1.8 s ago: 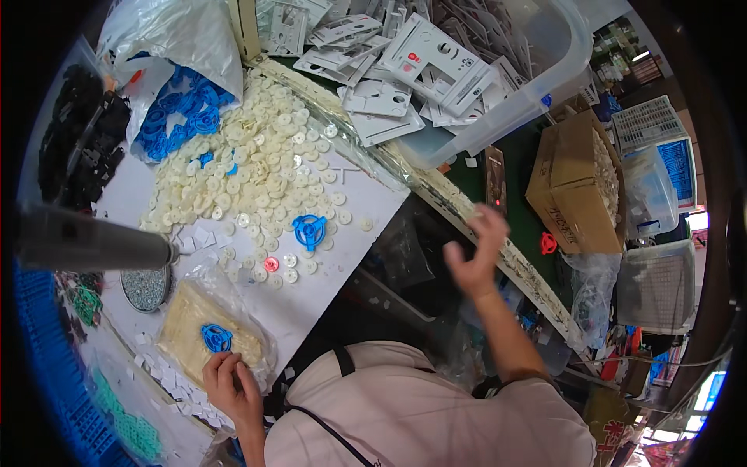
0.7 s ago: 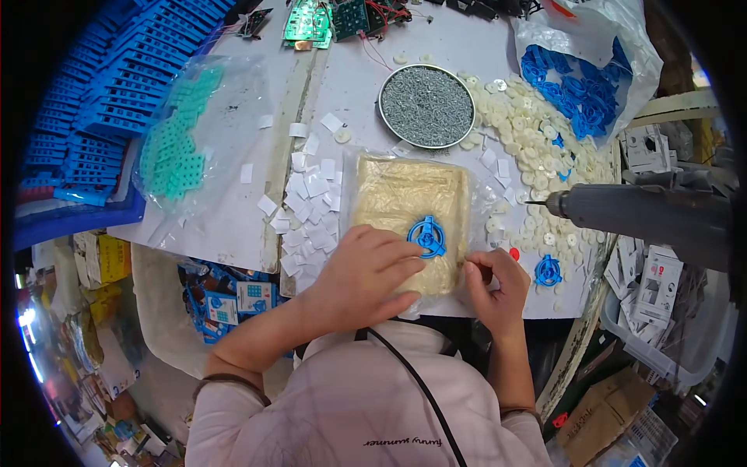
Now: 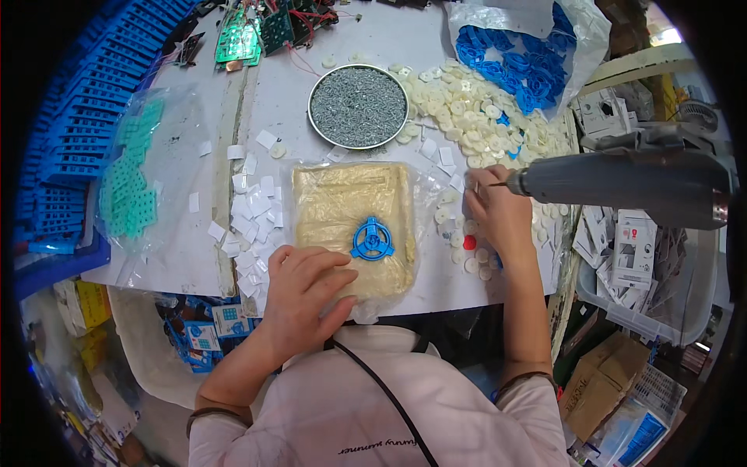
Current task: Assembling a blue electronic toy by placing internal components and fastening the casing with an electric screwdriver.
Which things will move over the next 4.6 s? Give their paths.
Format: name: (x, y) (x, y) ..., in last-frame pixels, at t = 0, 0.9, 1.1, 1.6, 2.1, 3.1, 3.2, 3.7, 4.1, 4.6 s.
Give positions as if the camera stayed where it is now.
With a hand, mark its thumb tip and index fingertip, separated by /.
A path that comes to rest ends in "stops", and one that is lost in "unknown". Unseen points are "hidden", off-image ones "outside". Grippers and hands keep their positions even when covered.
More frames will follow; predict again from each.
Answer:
white printed faceplate: (634, 249) (634, 249) (622, 226) (636, 224) (640, 195) (395, 287) (396, 281) (416, 254) (372, 220) (320, 244)
blue toy casing panel: hidden hidden hidden hidden hidden hidden hidden (39, 219) (273, 218) (348, 235)
left hand: (345, 301)/(351, 276) (325, 292)/(333, 279) (315, 290)/(324, 281) (312, 297)/(316, 287) (310, 299)/(314, 289) (257, 286)/(265, 263) (203, 243)/(209, 227) (57, 199)/(56, 204) (200, 243)/(224, 205) (293, 271)/(260, 205)
right hand: (473, 189)/(475, 179) (620, 230)/(653, 219) (618, 234)/(645, 219) (643, 227)/(650, 219) (660, 191)/(659, 193) (436, 319)/(438, 282) (438, 314)/(441, 275) (459, 285)/(468, 243) (439, 226)/(421, 193) (390, 253)/(412, 184)

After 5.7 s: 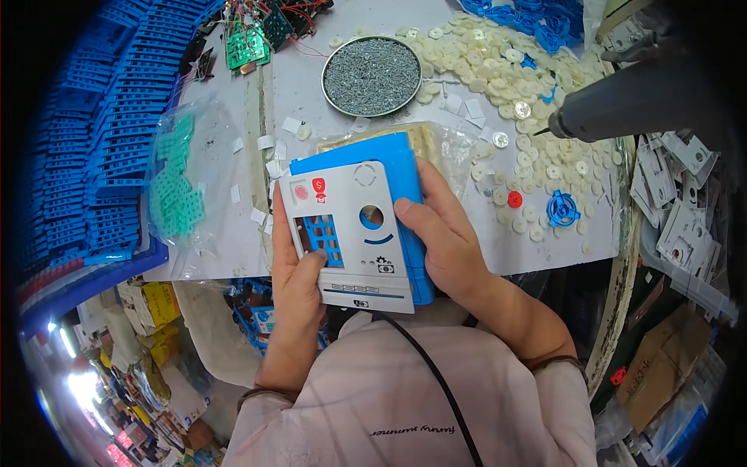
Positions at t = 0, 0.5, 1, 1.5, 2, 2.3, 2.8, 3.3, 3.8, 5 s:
white printed faceplate: (350, 237) (345, 238) (343, 242) (331, 229) (315, 221) (313, 219) (313, 227) (346, 241) (381, 238) (350, 187)
blue toy casing panel: (371, 219) (365, 221) (360, 223) (342, 211) (329, 203) (322, 202) (334, 200) (345, 208) (386, 213) (357, 174)
left hand: (324, 256)/(284, 186) (315, 258)/(277, 189) (314, 263)/(274, 203) (282, 242)/(276, 204) (262, 240)/(263, 202) (269, 244)/(259, 206) (239, 221)/(254, 187) (244, 226)/(262, 193) (279, 185)/(326, 182) (272, 183)/(315, 177)
right hand: (398, 207)/(382, 156) (395, 212)/(377, 163) (374, 240)/(375, 167) (377, 240)/(370, 168) (387, 277)/(366, 207) (379, 270)/(364, 203) (372, 252)/(364, 220) (383, 225)/(387, 209) (423, 227)/(416, 191) (404, 234)/(397, 192)

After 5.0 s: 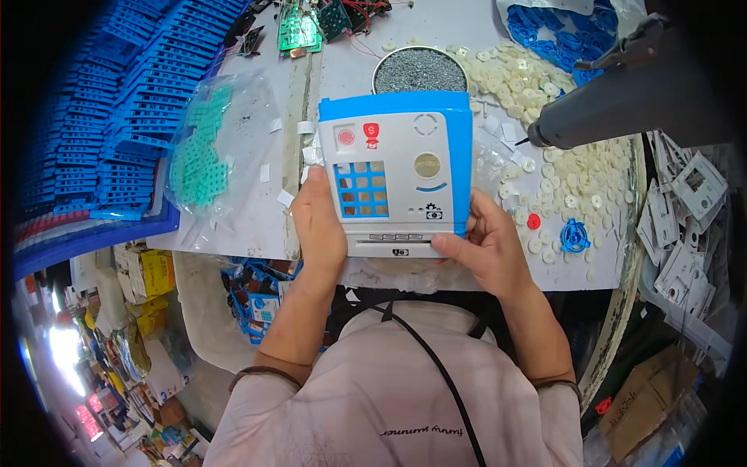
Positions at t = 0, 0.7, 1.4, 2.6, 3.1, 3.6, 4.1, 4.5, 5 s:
white printed faceplate: (388, 184) (421, 237) (384, 227) (411, 192) (406, 182) stops
blue toy casing panel: (397, 173) (436, 214) (386, 231) (415, 200) stops
small white plastic disc: hidden hidden hidden hidden hidden (443, 248) (445, 221) (436, 212) (440, 210)
small white plastic disc: hidden hidden hidden hidden hidden (435, 237) (416, 229) hidden hidden
left hand: (313, 166)/(354, 169) (336, 224)/(366, 222) (315, 168)/(335, 131) (387, 219)/(385, 172) (419, 265)/(437, 236) (435, 256)/(426, 258) (422, 239)/(416, 229) (417, 233)/(421, 220) (426, 252)/(439, 220)
right hand: (436, 236)/(432, 196) (490, 211)/(488, 163) (460, 266)/(464, 252) (455, 211)/(459, 172) (536, 165)/(531, 152) (451, 259)/(456, 247) (453, 221)/(464, 225) (444, 209)/(456, 212) (492, 220)/(497, 212)

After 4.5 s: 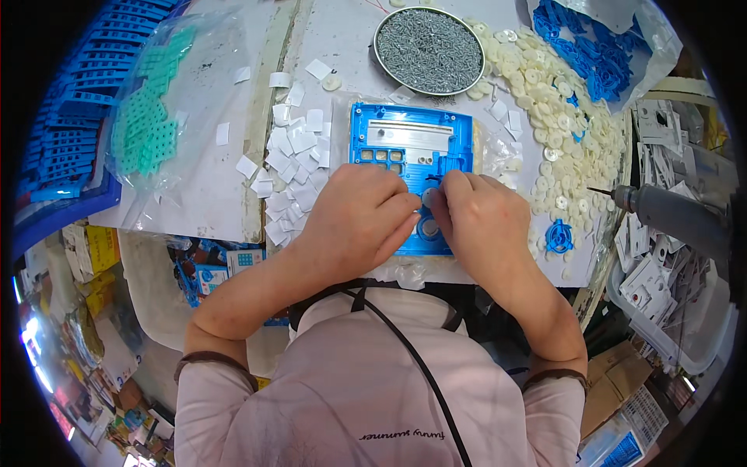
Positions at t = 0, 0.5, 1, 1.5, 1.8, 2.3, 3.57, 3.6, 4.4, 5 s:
gray electric screwdriver: (680, 219) (680, 219) (680, 219) (680, 219) (673, 175) (660, 178) (562, 266) (566, 270) (661, 178) (710, 240)
green rubber keypad: hidden hidden hidden hidden hidden hidden hidden hidden (163, 130) (381, 220)
left hand: (405, 220)/(414, 208) (412, 242)/(433, 208) (405, 222)/(428, 205) (396, 220)/(415, 207) (416, 191)/(435, 176) (438, 72)/(431, 64) (420, 228)/(418, 213) (421, 228)/(420, 213) (158, 135)/(157, 135) (362, 220)/(382, 226)
right hand: (437, 195)/(452, 201) (489, 214)/(498, 208) (540, 219)/(544, 214) (658, 204)/(675, 170) (696, 196)/(701, 130) (645, 187)/(641, 107) (440, 228)/(470, 206) (440, 230)/(468, 205) (649, 163)/(668, 129) (419, 258)/(391, 236)

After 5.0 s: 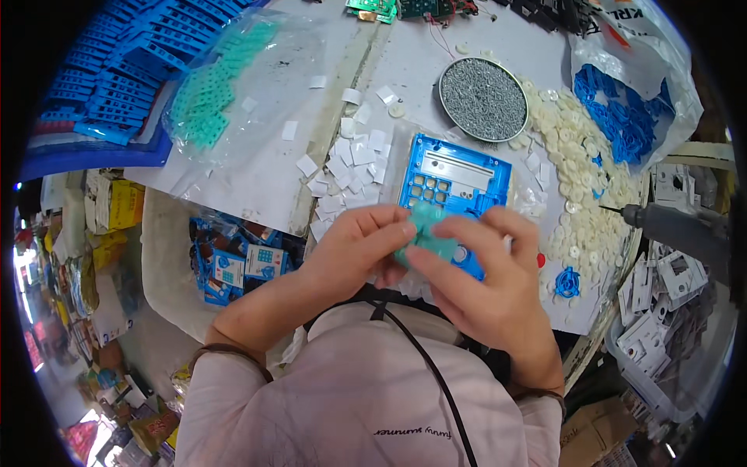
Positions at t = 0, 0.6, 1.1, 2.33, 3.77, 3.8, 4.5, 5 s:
green rubber keypad: (427, 233) (424, 201) (416, 194) (426, 203) stops
brown circuit board with wires: hidden hidden hidden outside (356, 153) (356, 153) (365, 168) (366, 188)
left hand: (406, 233)/(420, 242) (388, 225)/(394, 213) (391, 233)/(404, 220) outside (332, 166)/(350, 143) (331, 163)/(349, 144) (338, 182)/(355, 155) (346, 210)/(365, 173)
right hand: (449, 274)/(434, 247) (436, 202)/(439, 182) (417, 253)/(428, 188) (634, 336)/(641, 295) (463, 168)/(446, 173) (465, 173)/(448, 180) (441, 190)/(441, 165) (436, 164)/(418, 192)

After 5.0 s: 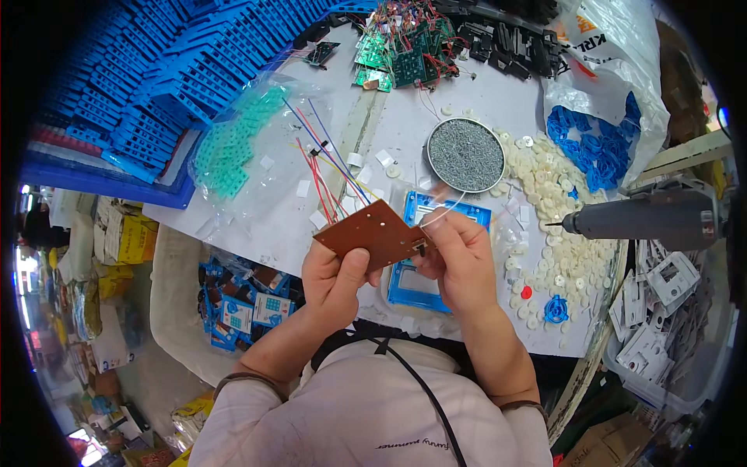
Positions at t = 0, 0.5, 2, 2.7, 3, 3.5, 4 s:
brown circuit board with wires: (371, 236) (377, 252) (433, 251) (427, 246) (427, 241) (423, 246) (426, 248)
left hand: (356, 253)/(370, 225) (363, 263)/(376, 248) (388, 340)/(400, 279) (403, 303)/(418, 266) (402, 303)/(421, 263) (444, 153)/(441, 145) (464, 130)/(461, 125)
right hand: (425, 215)/(412, 238) (437, 263)/(419, 241) (441, 245)/(446, 228) (445, 247)/(453, 213) (422, 298)/(433, 254) (407, 301)/(427, 252) (672, 311)/(692, 259)

